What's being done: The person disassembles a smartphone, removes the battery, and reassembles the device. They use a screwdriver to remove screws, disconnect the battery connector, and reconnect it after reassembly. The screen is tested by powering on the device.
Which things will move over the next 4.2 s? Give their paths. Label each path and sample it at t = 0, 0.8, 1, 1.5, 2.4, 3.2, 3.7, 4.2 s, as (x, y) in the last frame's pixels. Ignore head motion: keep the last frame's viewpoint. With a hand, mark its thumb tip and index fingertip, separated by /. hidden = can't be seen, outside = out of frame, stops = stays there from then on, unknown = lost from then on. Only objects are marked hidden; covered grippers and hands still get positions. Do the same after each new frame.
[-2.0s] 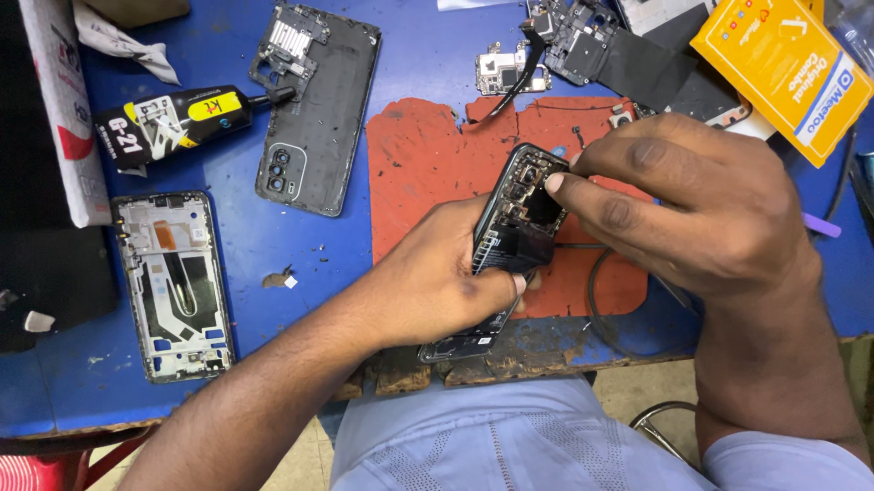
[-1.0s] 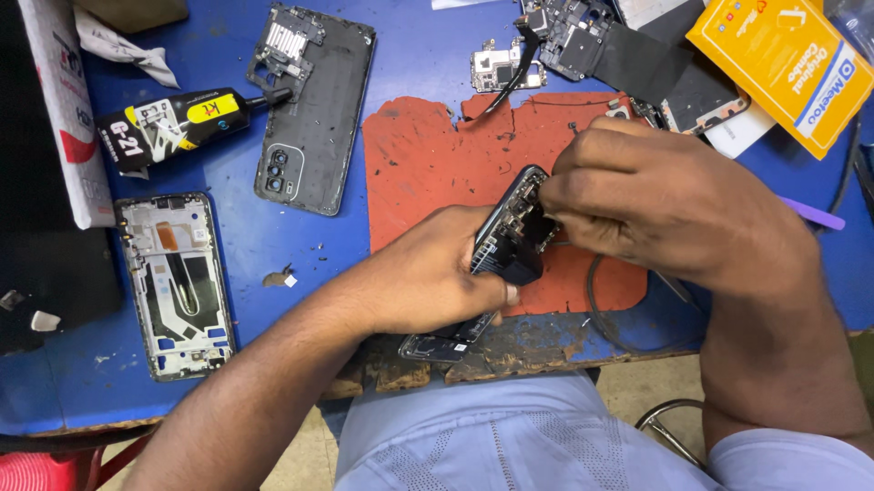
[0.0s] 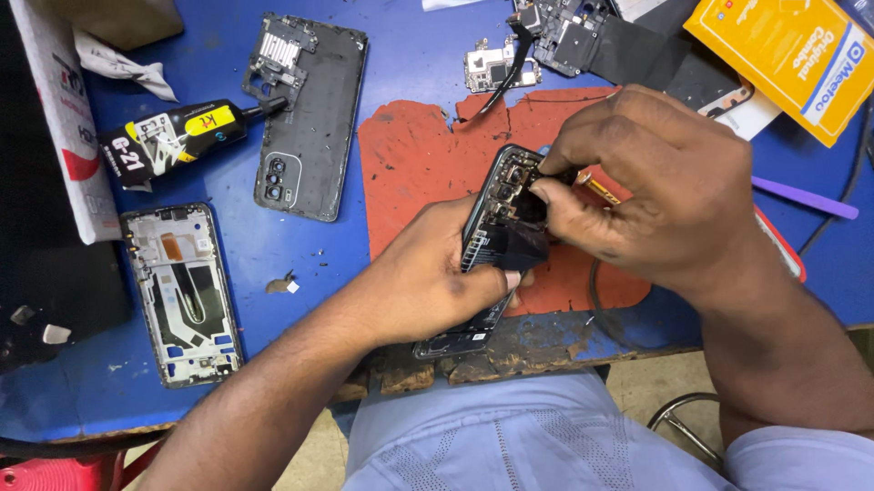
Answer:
black smartphone with exposed internals: (492, 254) (499, 250) (502, 252) (507, 255) (511, 258) (520, 273) (518, 266) (464, 199)
left hand: (511, 278)/(523, 259) (515, 278)/(531, 255) (514, 285)/(535, 257) (519, 289)/(540, 263) (522, 291)/(548, 262) (520, 295)/(568, 263) (522, 297)/(564, 255) (499, 240)/(513, 185)
right hand: (537, 180)/(561, 155) (558, 153)/(576, 131) (559, 161)/(577, 139) (572, 168)/(574, 146) (575, 163)/(569, 143) (577, 165)/(569, 135) (595, 150)/(595, 122) (541, 179)/(568, 128)

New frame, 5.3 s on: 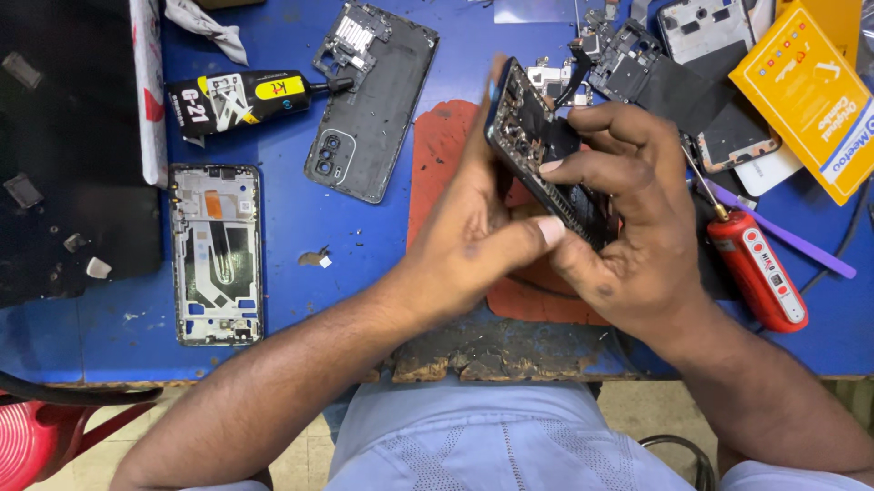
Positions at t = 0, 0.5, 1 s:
left hand: (543, 230)/(493, 66) (551, 229)/(484, 44) (564, 219)/(469, 52)
right hand: (540, 228)/(557, 168) (545, 230)/(561, 181) (558, 225)/(566, 166)

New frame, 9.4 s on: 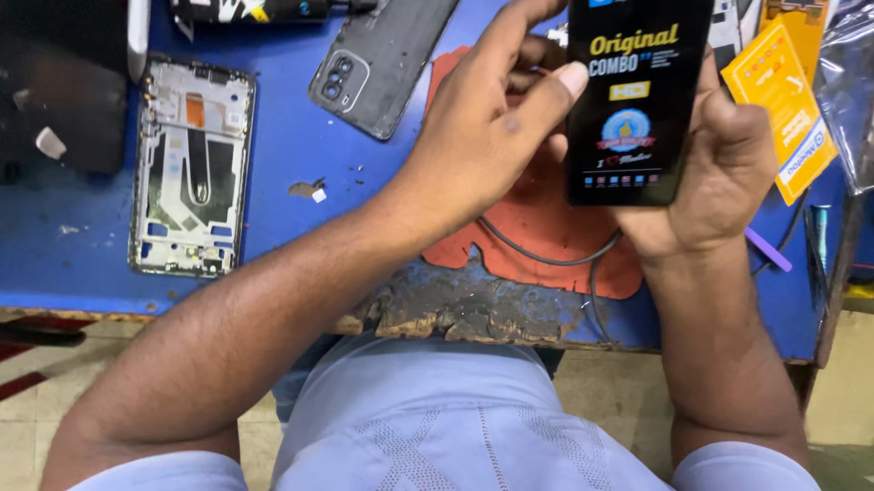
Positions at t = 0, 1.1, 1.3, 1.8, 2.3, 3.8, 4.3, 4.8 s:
black smartphone with exposed internals: (638, 82) (632, 104) (626, 110) (632, 109) (615, 117) (580, 92) (572, 97) (566, 94)
left hand: (578, 76)/outside (653, 87)/outside (670, 83)/outside (673, 151)/outside (641, 83)/outside (574, 141)/(588, 59) (566, 141)/(583, 66) (570, 96)/(585, 67)
right hand: (709, 102)/(664, 46) (662, 116)/(615, 48) (658, 114)/(598, 51) (659, 115)/(601, 50) (651, 120)/(588, 65) (589, 148)/(647, 34) (583, 148)/(639, 34) (571, 156)/(637, 35)

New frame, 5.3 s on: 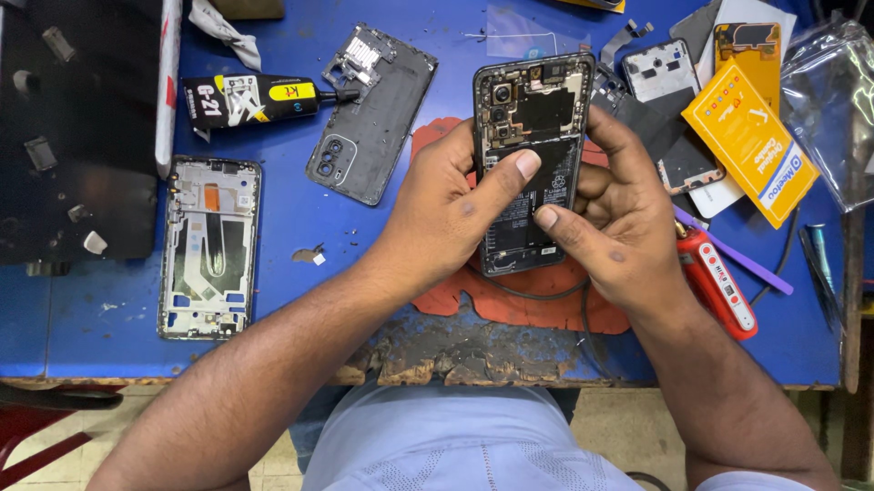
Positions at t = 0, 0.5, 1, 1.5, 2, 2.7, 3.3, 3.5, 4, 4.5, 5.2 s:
black smartphone with exposed internals: (530, 164) (555, 158) (556, 165) (558, 166) (571, 164) (628, 138) (526, 144) (494, 123) (410, 82) (399, 99) (421, 104)
black USB charging cable: (553, 297) (553, 297) (553, 297) (553, 297) (553, 297) (553, 297) (553, 297) (553, 297) (433, 265) (469, 247) (526, 197)
left hand: (529, 161)/(538, 145) (504, 143)/(549, 119) (526, 152)/(558, 130) (548, 178)/(556, 121) (571, 215)/(548, 106) (520, 159)/(537, 120) (551, 186)/(563, 166) (521, 159)/(543, 158) (419, 65)/(431, 92) (413, 84)/(436, 69) (436, 95)/(457, 85)
right hand: (545, 211)/(579, 109) (579, 195)/(587, 90) (575, 187)/(561, 108) (582, 187)/(548, 113) (584, 181)/(538, 149) (669, 141)/(563, 125) (560, 195)/(605, 88) (580, 185)/(616, 100) (443, 293)/(450, 253) (481, 261)/(483, 246) (531, 204)/(550, 197)

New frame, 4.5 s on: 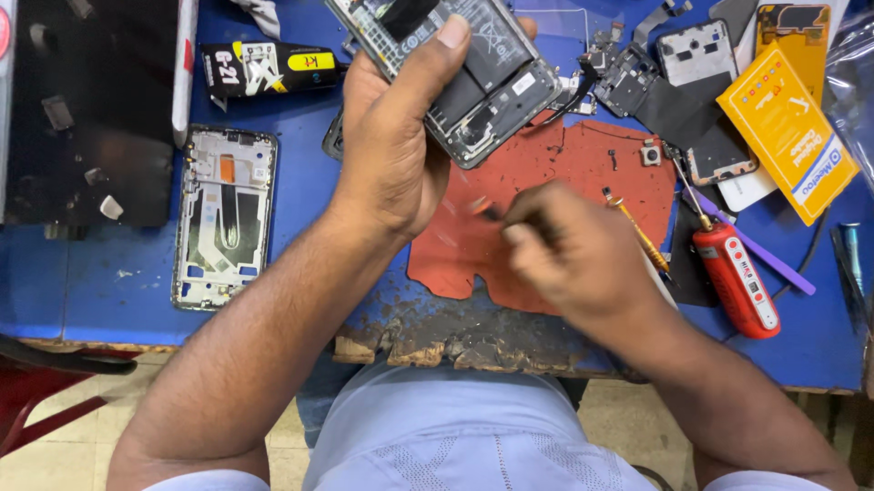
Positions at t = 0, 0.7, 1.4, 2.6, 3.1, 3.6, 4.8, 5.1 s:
black smartphone with exposed internals: (437, 48) (461, 55) (455, 55) (545, 158) (552, 175) (556, 193) (554, 207) (559, 203)
black USB charging cable: (503, 218) (575, 164) (560, 176) (602, 273) (620, 264) stops
left hand: (454, 28)/(481, 12) (480, 43)/(503, 33) (492, 65)/(511, 45) (550, 187)/(549, 106) (553, 197)/(554, 134) (554, 214)/(559, 152) (554, 227)/(562, 169) (554, 224)/(562, 166)
right hand: (514, 234)/(517, 218) (575, 174)/(598, 166) (552, 185)/(582, 202) (575, 210)/(572, 161) (575, 193)/(617, 123) (574, 188)/(592, 150) (591, 189)/(577, 136) (593, 180)/(578, 130)

